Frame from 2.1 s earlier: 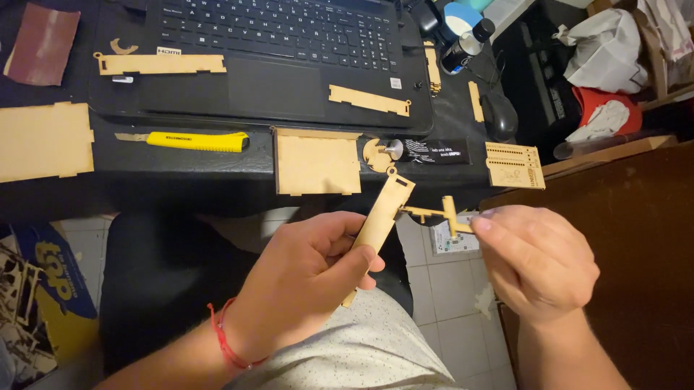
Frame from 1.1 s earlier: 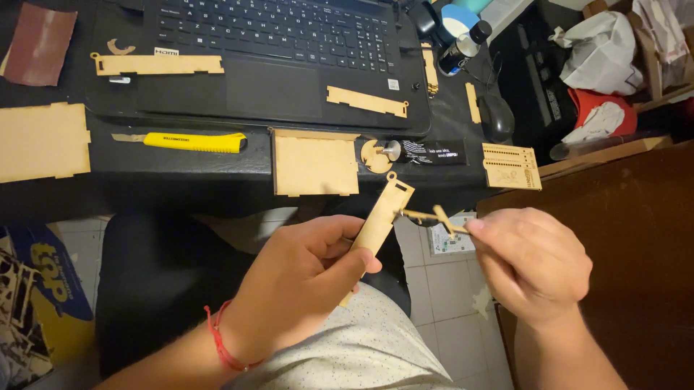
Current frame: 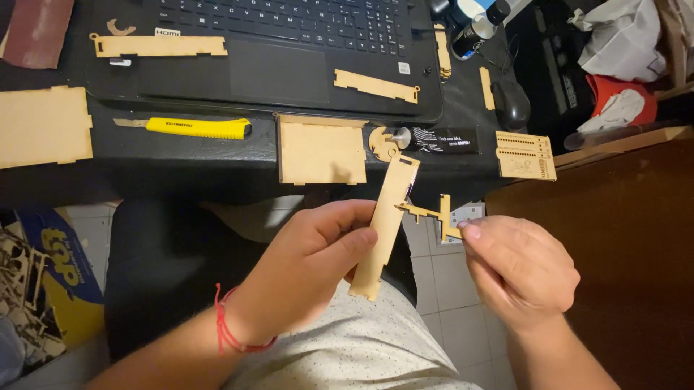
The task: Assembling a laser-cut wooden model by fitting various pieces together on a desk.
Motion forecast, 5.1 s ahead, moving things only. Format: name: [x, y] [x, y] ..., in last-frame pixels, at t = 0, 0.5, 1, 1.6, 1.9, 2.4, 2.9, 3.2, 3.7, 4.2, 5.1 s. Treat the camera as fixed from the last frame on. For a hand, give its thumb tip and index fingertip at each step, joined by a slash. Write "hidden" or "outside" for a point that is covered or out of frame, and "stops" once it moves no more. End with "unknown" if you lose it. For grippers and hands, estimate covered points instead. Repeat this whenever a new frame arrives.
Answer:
wooden side strip with ring and slot: [384, 224] [391, 226] [392, 227] [390, 219] [391, 216] [396, 224] [392, 223] [394, 224] [388, 215] [386, 206] [390, 204]
branched wooden scrap stick: [438, 216] [447, 214] [452, 225] [435, 246] [436, 255] [452, 238] [441, 249] [464, 229] [437, 259] [432, 273] [432, 274]
left hand: [373, 233]/[404, 230] [382, 241]/[409, 232] [380, 241]/[409, 237] [380, 236]/[407, 228] [380, 233]/[407, 221] [384, 239]/[409, 236] [380, 239]/[355, 265] [379, 239]/[354, 265] [376, 230]/[356, 255] [378, 219]/[385, 235] [377, 224]/[364, 248]
right hand: [471, 232]/[470, 230] [477, 233]/[478, 231] [481, 242]/[483, 240] [464, 260]/[464, 258] [465, 273]/[465, 268] [478, 241]/[482, 246] [471, 265]/[474, 256] [498, 239]/[499, 237] [475, 269]/[474, 260] [459, 284]/[460, 283] [468, 282]/[470, 276]

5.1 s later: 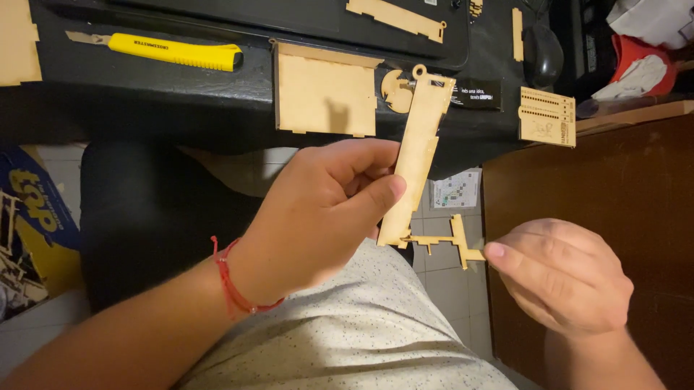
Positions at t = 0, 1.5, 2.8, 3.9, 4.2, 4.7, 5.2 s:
wooden side strip with ring and slot: [415, 158] [419, 181] [423, 198] [419, 198] [412, 182] [409, 193] [409, 208]
branched wooden scrap stick: [450, 241] [448, 248] [457, 268] [465, 261] [471, 243] [467, 217] [474, 202]
left hand: [397, 181]/[380, 209] [407, 198]/[396, 218] [407, 212]/[420, 224] [401, 213]/[416, 229] [395, 203]/[362, 226] [394, 208]/[411, 216] [395, 220]/[421, 220]
right hand: [491, 251]/[494, 246] [479, 265]/[483, 253] [475, 267]/[469, 245] [484, 270]/[485, 254] [495, 250]/[503, 241] [495, 223]/[499, 216] [507, 207]/[508, 200]

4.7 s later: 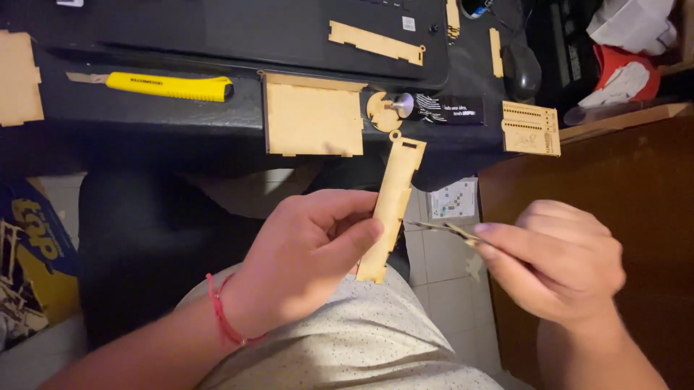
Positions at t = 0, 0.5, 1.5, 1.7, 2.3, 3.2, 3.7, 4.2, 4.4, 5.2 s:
wooden side strip with ring and slot: [390, 208] [391, 222] [402, 253] [398, 254] [398, 249] [398, 257] [394, 260] [387, 236] [381, 228] [341, 195]
branched wooden scrap stick: [449, 229] [454, 213] [464, 239] [475, 228] [474, 224] [459, 241] [483, 224] [554, 199] [538, 184] [416, 128]
left hand: [377, 223]/[395, 230] [379, 235]/[404, 233] [388, 257]/[400, 273] [387, 255]/[405, 274] [386, 255]/[398, 273] [388, 264]/[411, 272] [387, 262]/[399, 282] [374, 250]/[381, 253] [366, 240]/[371, 255] [347, 213]/[344, 207]
right hand: [475, 233]/[479, 226] [485, 217]/[485, 210] [476, 243]/[463, 220] [494, 236]/[485, 217] [504, 230]/[504, 224] [477, 248]/[460, 250] [514, 237]/[510, 226] [577, 215]/[573, 207] [564, 193]/[560, 189] [427, 142]/[430, 143]

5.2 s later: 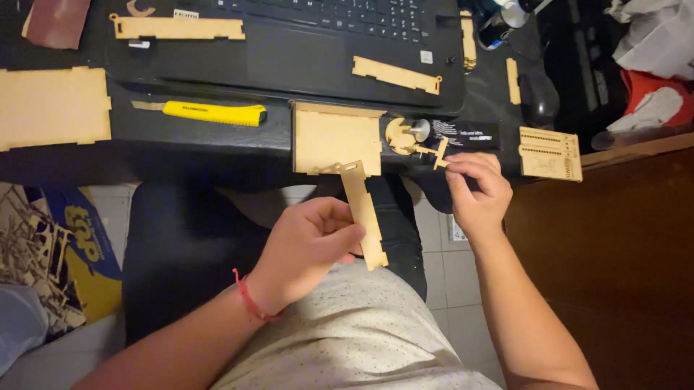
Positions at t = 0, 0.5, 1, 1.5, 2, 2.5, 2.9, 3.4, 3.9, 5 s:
wooden side strip with ring and slot: [363, 213] [332, 229] [326, 224] [371, 210] [369, 210] [361, 215] [360, 210] [362, 211] [363, 210] [346, 202]
branched wooden scrap stick: [436, 153] [419, 148] [455, 134] [437, 123] [428, 129] [433, 127] stops
left hand: [368, 230]/[366, 225] [341, 242]/[333, 235] [329, 236]/[324, 239] [373, 230]/[368, 226] [371, 226]/[367, 222] [365, 228]/[352, 236] [365, 223]/[356, 230] [366, 227]/[357, 227] [366, 226]/[361, 224] [352, 217]/[349, 218]
right hand: [447, 166]/[449, 167] [432, 161]/[432, 166] [469, 149]/[464, 151] [451, 134]/[451, 138] [450, 134]/[448, 134] [448, 135]/[446, 134] [452, 139]/[450, 135] [445, 139]/[450, 132] [443, 147]/[460, 128] [358, 199]/[351, 230]

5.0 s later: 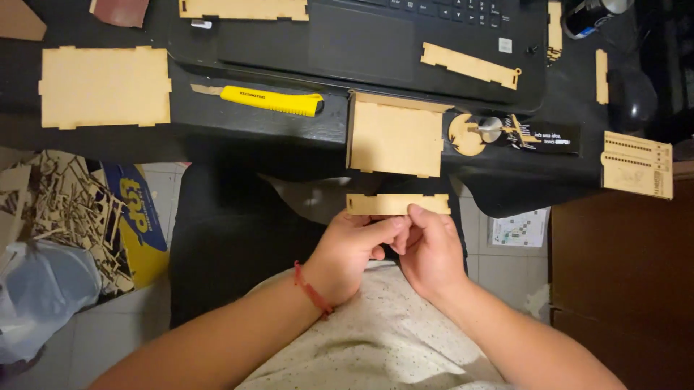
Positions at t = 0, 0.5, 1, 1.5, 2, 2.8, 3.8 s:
wooden side strip with ring and slot: [397, 205] [394, 189] [393, 185] [393, 182] [395, 179] [393, 177] [392, 157]
partly assembled wooden box: [397, 135] [397, 135] [397, 135] [397, 135] [397, 135] [394, 136] [385, 125]
left hand: [402, 222]/[398, 222] [356, 199]/[337, 156] [352, 184]/[351, 159] [341, 169]/[353, 159] [348, 170]/[352, 162] [355, 179]/[350, 162] [347, 159]/[351, 138]
right hand: [411, 203]/[400, 235] [407, 192]/[398, 220] [408, 189]/[401, 217] [410, 186]/[402, 217] [416, 180]/[401, 212] [419, 180]/[395, 190] [452, 197]/[453, 202]

